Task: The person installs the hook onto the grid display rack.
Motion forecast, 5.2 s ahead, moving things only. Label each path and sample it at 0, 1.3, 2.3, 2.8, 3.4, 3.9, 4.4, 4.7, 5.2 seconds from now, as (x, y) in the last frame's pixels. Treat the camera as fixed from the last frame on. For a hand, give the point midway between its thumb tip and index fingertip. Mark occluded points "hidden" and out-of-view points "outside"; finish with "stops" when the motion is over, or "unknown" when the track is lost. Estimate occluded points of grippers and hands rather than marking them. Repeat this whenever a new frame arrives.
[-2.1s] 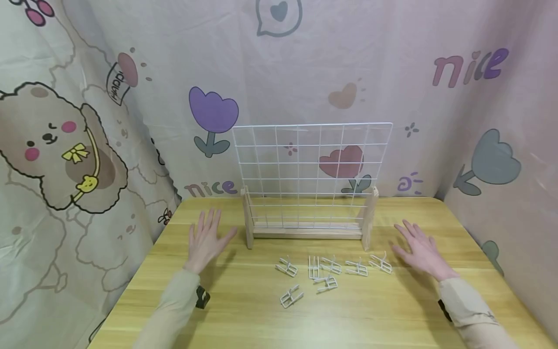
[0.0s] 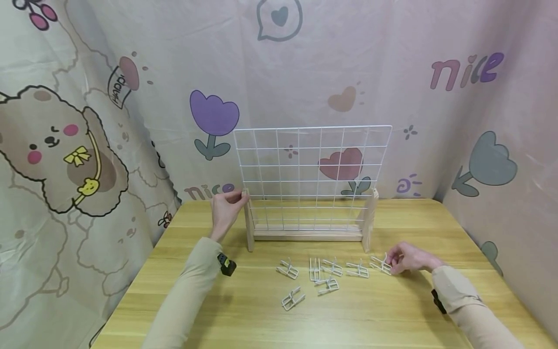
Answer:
white wire hook: (382, 266) (383, 269) (379, 245) (378, 231) (377, 213) (371, 196) (364, 185) (362, 180) (358, 175)
right hand: (388, 273) (388, 275) (385, 256) (383, 242) (380, 223) (373, 207) (366, 195) (362, 190) (359, 183)

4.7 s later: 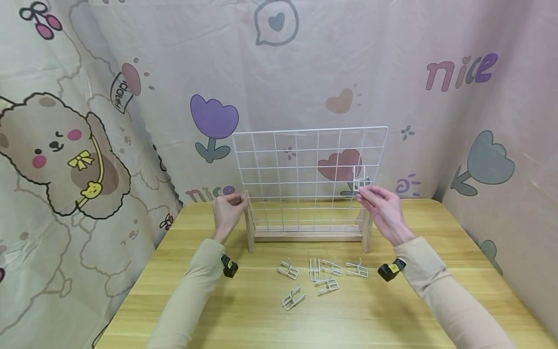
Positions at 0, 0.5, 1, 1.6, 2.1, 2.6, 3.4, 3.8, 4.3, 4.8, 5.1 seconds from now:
right hand: (359, 190) (356, 183) (353, 181) (352, 181) (353, 183) (353, 185) (353, 187) (353, 188) (354, 193) (350, 220) (356, 241)

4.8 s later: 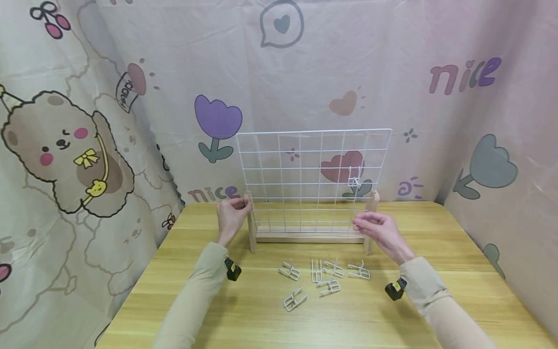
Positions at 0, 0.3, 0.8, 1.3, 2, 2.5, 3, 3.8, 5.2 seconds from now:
right hand: (353, 222) (358, 243) (365, 253) (362, 267) (362, 277) (361, 279) (361, 280) (362, 280) (362, 275)

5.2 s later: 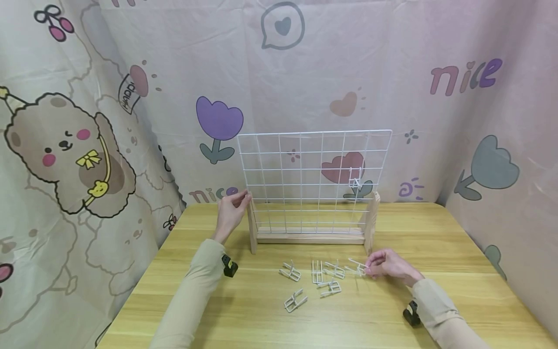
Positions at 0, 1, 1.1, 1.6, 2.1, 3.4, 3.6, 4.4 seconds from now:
white wire hook: (359, 268) (357, 249) (357, 247) (354, 236) (352, 226) (341, 199) (338, 196) (328, 185)
right hand: (362, 276) (362, 259) (362, 258) (358, 247) (354, 237) (342, 210) (338, 206) (325, 194)

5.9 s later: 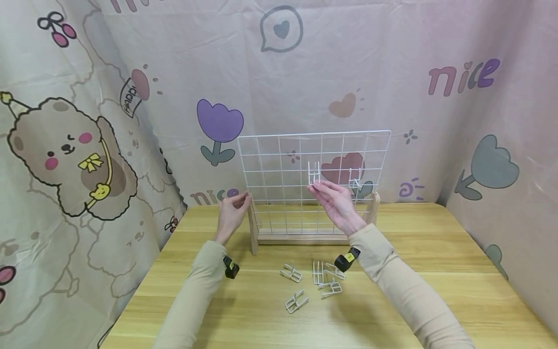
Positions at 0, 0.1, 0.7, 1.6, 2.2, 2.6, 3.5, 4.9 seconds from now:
right hand: (313, 183) (313, 184) (313, 185) (312, 189) (312, 190) (312, 191) (311, 191) (319, 211)

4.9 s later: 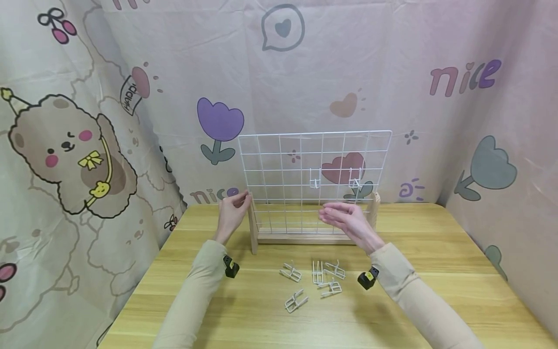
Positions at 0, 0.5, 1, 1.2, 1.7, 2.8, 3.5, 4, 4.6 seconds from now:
right hand: (320, 210) (326, 224) (331, 236) (333, 243) (340, 252) (337, 266) (336, 269) stops

